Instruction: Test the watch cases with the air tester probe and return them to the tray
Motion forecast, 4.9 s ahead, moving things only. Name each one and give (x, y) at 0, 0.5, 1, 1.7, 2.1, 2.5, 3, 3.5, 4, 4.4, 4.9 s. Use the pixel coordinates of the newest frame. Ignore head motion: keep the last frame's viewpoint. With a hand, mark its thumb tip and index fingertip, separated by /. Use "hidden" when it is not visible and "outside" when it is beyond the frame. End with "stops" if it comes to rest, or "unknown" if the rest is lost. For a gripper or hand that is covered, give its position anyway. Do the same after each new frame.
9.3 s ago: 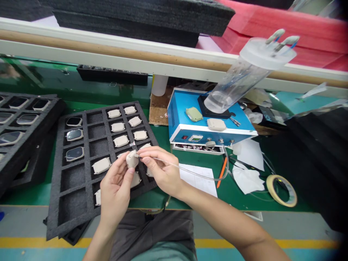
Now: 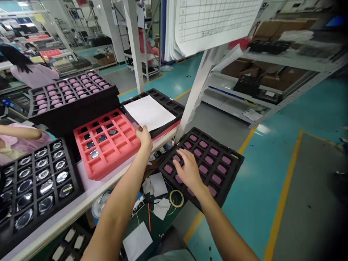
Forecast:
left hand: (147, 125)/(151, 122) (147, 224)/(149, 218) outside outside outside outside outside outside outside outside outside
right hand: (175, 159)/(174, 149) (158, 222)/(158, 215) outside outside outside outside outside (143, 255)/(146, 244) outside outside outside

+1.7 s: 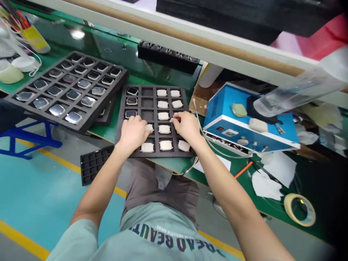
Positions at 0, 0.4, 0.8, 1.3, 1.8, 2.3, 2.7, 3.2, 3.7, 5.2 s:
beige watch case: (149, 128) (142, 126) (154, 144) (218, 158) (221, 147) (167, 127) (177, 123) (185, 125) (187, 125) (189, 124)
air tester probe with clear tube: (170, 120) (164, 127) (164, 144) (215, 150) (203, 144) (185, 114) (196, 113) (192, 128) (193, 127) (195, 126)
left hand: (149, 132)/(145, 129) (146, 123)/(147, 121) (158, 140)/(159, 135) (220, 153)/(210, 151) (227, 146)/(208, 142) (169, 125)/(165, 123) (181, 126)/(173, 120) (187, 131)/(182, 123) (187, 133)/(185, 123) (188, 133)/(185, 123)
right hand: (173, 119)/(172, 119) (165, 124)/(167, 126) (163, 143)/(164, 145) (213, 159)/(211, 147) (257, 157)/(247, 158) (200, 125)/(195, 121) (211, 128)/(203, 122) (194, 130)/(191, 128) stops

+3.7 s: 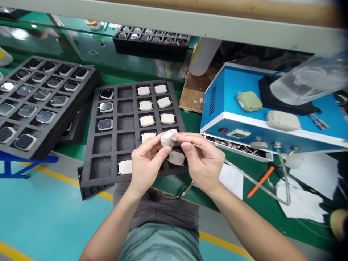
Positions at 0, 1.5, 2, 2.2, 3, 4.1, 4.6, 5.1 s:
beige watch case: (168, 138) (172, 137) (179, 133) stops
air tester probe with clear tube: (179, 141) (181, 139) (188, 136) stops
left hand: (173, 148)/(168, 133) (174, 147)/(169, 132) (173, 141)/(166, 127) stops
right hand: (182, 143)/(178, 141) (182, 141)/(177, 140) (185, 135)/(179, 138) stops

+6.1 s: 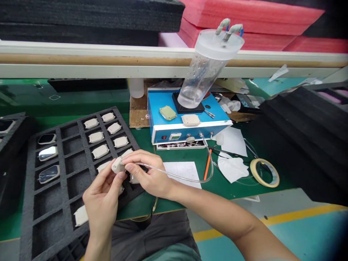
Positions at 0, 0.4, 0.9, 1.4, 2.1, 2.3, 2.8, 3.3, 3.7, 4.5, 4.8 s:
beige watch case: (118, 165) (121, 168) (83, 194) (84, 189) stops
beige watch case: (49, 174) (49, 174) (49, 174) (53, 177) (109, 182) (113, 180) (115, 180) (115, 181) (116, 181) (114, 178) (115, 175)
air tester probe with clear tube: (129, 163) (130, 169) (130, 172) (127, 174) (130, 172) (124, 175) (123, 177) (123, 178) (123, 178) (122, 175) (125, 171)
left hand: (125, 170)/(116, 159) (124, 177)/(120, 163) (65, 194)/(80, 179) (58, 182)/(59, 170) (98, 184)/(108, 174) (109, 181)/(116, 171) (114, 183)/(118, 172) (115, 183)/(119, 171) (115, 183)/(119, 172) (114, 180)/(116, 170) (115, 178)/(114, 168)
right hand: (125, 165)/(122, 168) (127, 173)/(123, 174) (131, 170)/(130, 168) (129, 173)/(128, 170) (133, 171)/(130, 171) (128, 176)/(123, 176) (127, 177)/(122, 178) (125, 178)/(121, 178) (126, 178)/(121, 178) (124, 175)/(119, 177) (122, 173)/(119, 176)

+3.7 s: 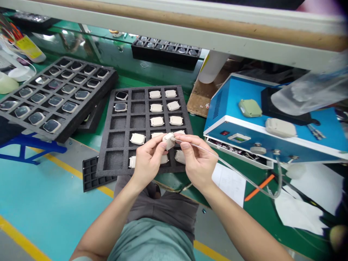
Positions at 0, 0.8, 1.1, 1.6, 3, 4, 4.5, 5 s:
air tester probe with clear tube: (179, 141) (181, 137) (185, 135) stops
left hand: (169, 141)/(171, 135) (169, 139)/(168, 132) (172, 137)/(168, 130) (171, 137)/(167, 130) stops
right hand: (183, 142)/(178, 140) (183, 138)/(177, 138) (184, 136)/(178, 137) stops

